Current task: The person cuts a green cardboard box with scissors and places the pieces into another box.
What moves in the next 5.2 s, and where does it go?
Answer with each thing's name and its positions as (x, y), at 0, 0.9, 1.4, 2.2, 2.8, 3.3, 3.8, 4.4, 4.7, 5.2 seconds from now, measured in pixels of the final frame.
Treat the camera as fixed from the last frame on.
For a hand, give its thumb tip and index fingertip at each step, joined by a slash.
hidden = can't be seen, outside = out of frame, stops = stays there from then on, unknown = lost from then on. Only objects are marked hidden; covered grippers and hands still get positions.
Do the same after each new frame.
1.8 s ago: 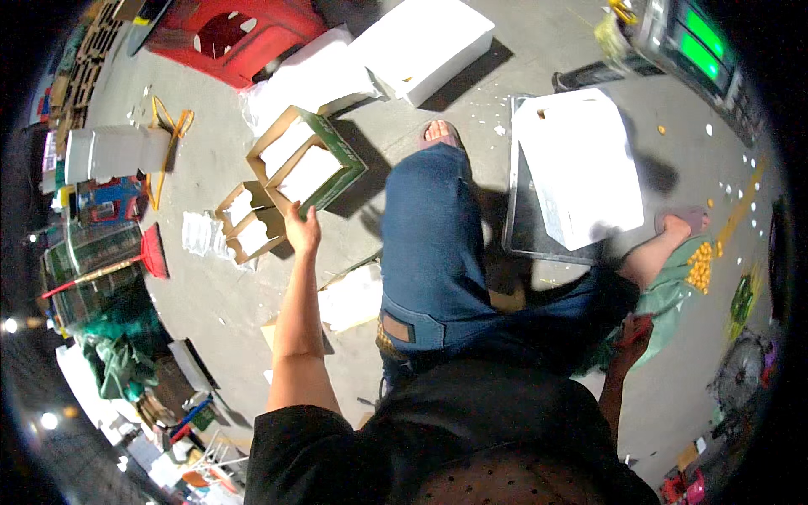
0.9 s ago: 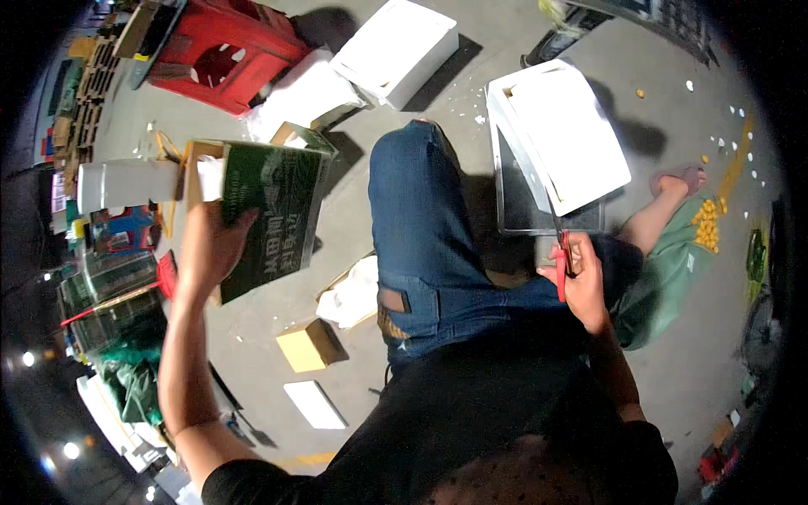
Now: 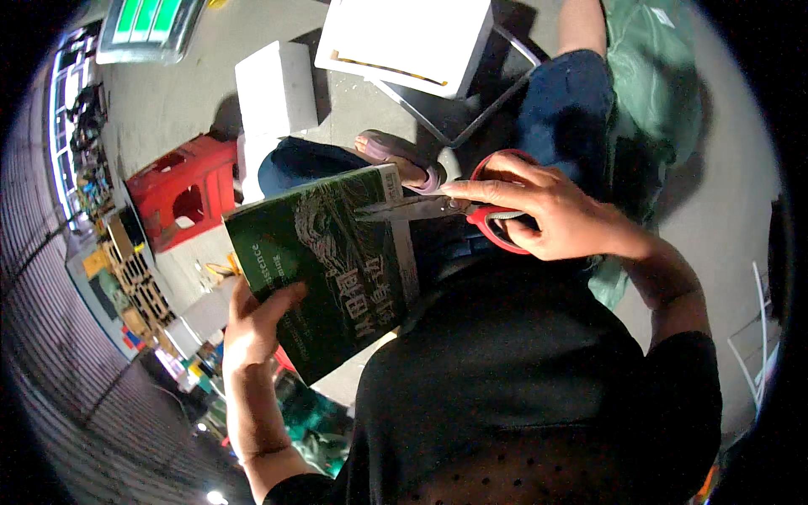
green printed cardboard box: (328, 263) (337, 240) (337, 242) (335, 243) (337, 239) (335, 241) (331, 244) (331, 238) stops
red-handled scissors: (461, 207) (479, 217) (471, 245) (463, 245) (489, 225) (474, 237) (485, 256) (456, 252) (452, 248) (443, 256)
left hand: (297, 290)/(287, 258) (292, 271)/(315, 231) (316, 290)/(319, 279) (292, 276)/(302, 266) (288, 262)/(308, 220) (271, 260)/(292, 241) (314, 285)/(313, 264) (289, 250)/(322, 246) (292, 239)/(329, 235) (298, 247)/(334, 241)
right hand: (509, 215)/(455, 191) (498, 247)/(457, 220) (490, 273)/(449, 237) (474, 266)/(451, 238) (504, 249)/(477, 222) (483, 260)/(470, 243) (522, 276)/(479, 257) (488, 275)/(447, 260) (476, 269)/(444, 252) (469, 280)/(442, 261)

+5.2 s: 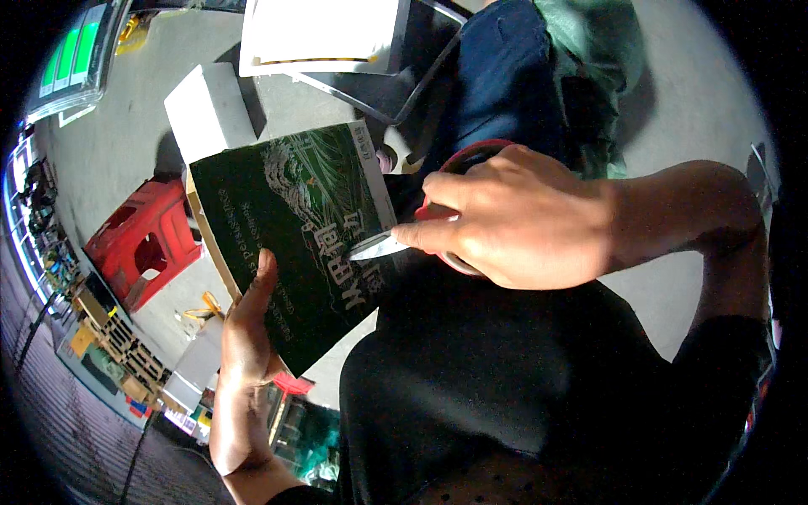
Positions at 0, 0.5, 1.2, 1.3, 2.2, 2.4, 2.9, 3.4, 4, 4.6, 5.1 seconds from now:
green printed cardboard box: (297, 237) (294, 235) (277, 280) (279, 274) (288, 274) (287, 276) (283, 281) (284, 273) (289, 230) (283, 247) (281, 244)
red-handled scissors: (423, 227) (422, 245) (409, 180) (409, 176) (414, 169) (393, 176) (387, 193) (332, 159) (380, 156) (392, 155) (394, 125)
left hand: (258, 256)/(297, 241) (249, 267)/(293, 247) (233, 334)/(261, 304) (235, 327)/(258, 297) (271, 373)/(272, 299) (273, 377)/(272, 301) (282, 396)/(274, 331) (270, 355)/(272, 321) (158, 308)/(209, 235) (282, 284)/(256, 260) (291, 293)/(265, 253)
right hand: (458, 248)/(423, 232) (430, 264)/(444, 267) (448, 198)/(408, 192) (458, 173)/(420, 171) (436, 167)/(397, 178) (432, 166)/(395, 163) (403, 188)/(393, 196) (397, 150)/(364, 155) (385, 164)/(360, 128) (424, 162)/(380, 147) (437, 128)/(379, 131)

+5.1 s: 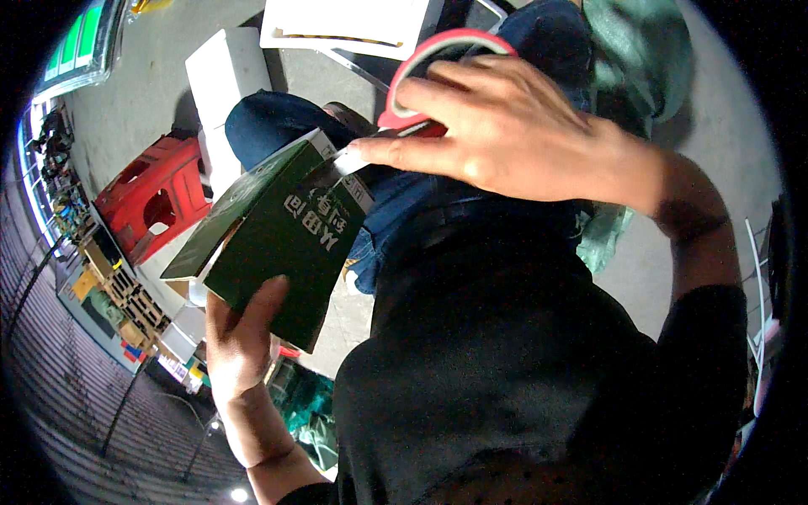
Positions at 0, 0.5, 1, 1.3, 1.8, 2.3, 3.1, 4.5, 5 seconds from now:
red-handled scissors: (385, 136) (375, 134) (382, 139) (383, 129) (431, 173) (441, 199) (429, 222) (413, 152) (419, 166)
left hand: (277, 288)/(257, 246) (291, 281)/(270, 242) (304, 282)/(280, 241) (299, 281)/(277, 245) (281, 272)/(255, 240) (271, 267)/(249, 233) (270, 263)/(247, 234) (274, 271)/(252, 238) (272, 267)/(241, 227)
right hand: (431, 142)/(368, 142) (418, 155)/(404, 136) (419, 141)/(372, 140) (410, 149)/(371, 137) (464, 171)/(409, 166) (460, 215)/(421, 206) (451, 231)/(416, 223) (430, 166)/(377, 144) (457, 166)/(409, 159)

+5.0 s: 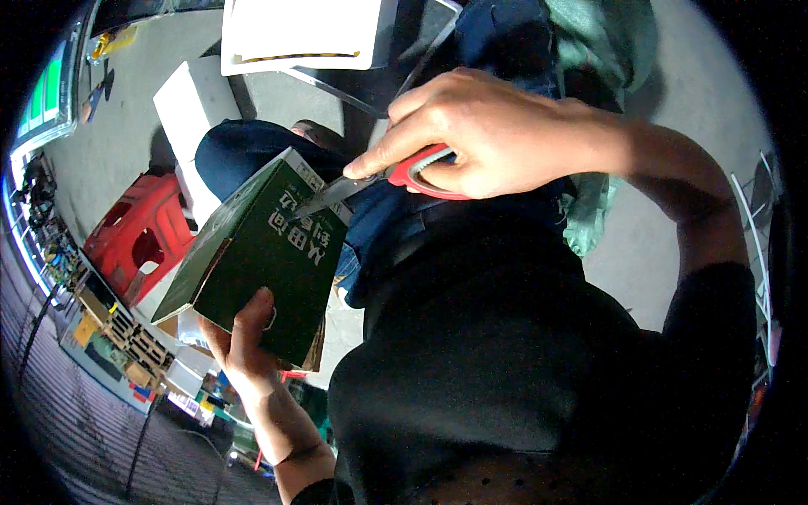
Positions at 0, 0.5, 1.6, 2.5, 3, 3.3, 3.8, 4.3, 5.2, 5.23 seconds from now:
green printed cardboard box: (258, 256) (258, 253) (259, 251) (214, 243) (210, 237) (209, 232) (215, 228) stops
red-handled scissors: (389, 174) (394, 199) (376, 152) (308, 128) (359, 179) (334, 149) (336, 143) (324, 126) (307, 124) (310, 123)
left hand: (256, 294)/(222, 258) (257, 297)/(218, 264) (257, 282)/(235, 256) (225, 297)/(205, 283) (149, 243)/(141, 214) (152, 263)/(151, 230) (155, 273)/(172, 266) (161, 274)/(171, 273) (158, 264)/(162, 241) (157, 263)/(161, 240)
right hand: (428, 169)/(378, 168) (406, 218)/(367, 197) (391, 193)/(361, 133) (339, 155)/(292, 107) (377, 204)/(331, 175) (349, 175)/(296, 160) (353, 174)/(299, 157) (328, 152)/(293, 131) (328, 157)/(293, 136) (323, 163)/(293, 139)

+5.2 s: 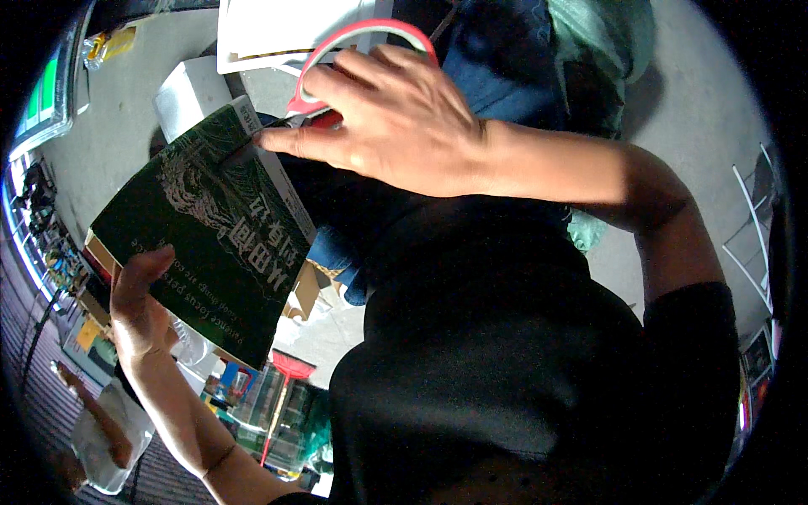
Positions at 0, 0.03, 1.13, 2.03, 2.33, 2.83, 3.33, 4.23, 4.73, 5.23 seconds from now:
green printed cardboard box: (208, 227) (209, 226) (210, 229) (207, 227) (211, 227) (208, 221) (207, 212) stops
red-handled scissors: (297, 116) (301, 115) (340, 148) (371, 195) (348, 202) (342, 198) (357, 213) (366, 187) (357, 179) (358, 178)
left hand: (151, 264)/(156, 241) (150, 263)/(155, 240) (148, 274)/(153, 256) (148, 262)/(137, 233) (137, 251)/(138, 223) (146, 216)/(165, 190) (251, 316)/(215, 308) (222, 278)/(212, 260) (222, 274)/(222, 263) (217, 274)/(215, 262)
right hand: (319, 149)/(283, 130) (315, 156)/(284, 133) (318, 151)/(308, 143) (383, 233)/(347, 193) (364, 233)/(324, 214) (359, 229)/(325, 207) (366, 239)/(347, 211) (377, 217)/(344, 194) (367, 211)/(348, 190) (373, 206)/(357, 183)

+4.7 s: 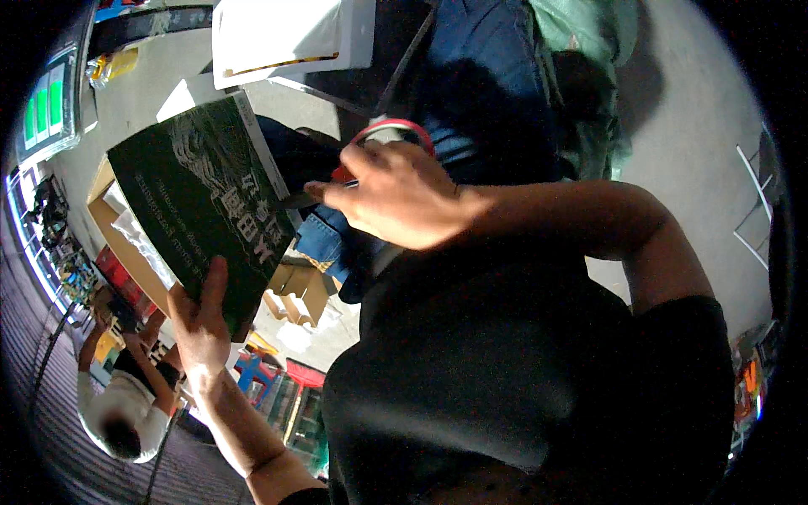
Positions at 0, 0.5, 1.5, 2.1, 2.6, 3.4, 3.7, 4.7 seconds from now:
green printed cardboard box: (199, 208) (200, 210) (200, 214) (200, 213) (201, 209) (199, 230) (188, 255) (271, 197)
red-handled scissors: (341, 177) (340, 175) (333, 182) (341, 221) (332, 194) (390, 128) (382, 105) (350, 64)
left hand: (216, 269)/(218, 260) (212, 268)/(211, 259) (229, 279)/(221, 245) (235, 280)/(226, 244) (224, 288)/(230, 273) (225, 296)/(221, 284) (217, 320)/(209, 314) (295, 203)/(290, 198)
right hand: (352, 206)/(333, 188) (355, 200)/(340, 180) (338, 203)/(304, 188) (320, 222)/(337, 251) (346, 194)/(329, 190) (376, 133)/(385, 147) (369, 107)/(373, 120) (363, 66)/(380, 70)

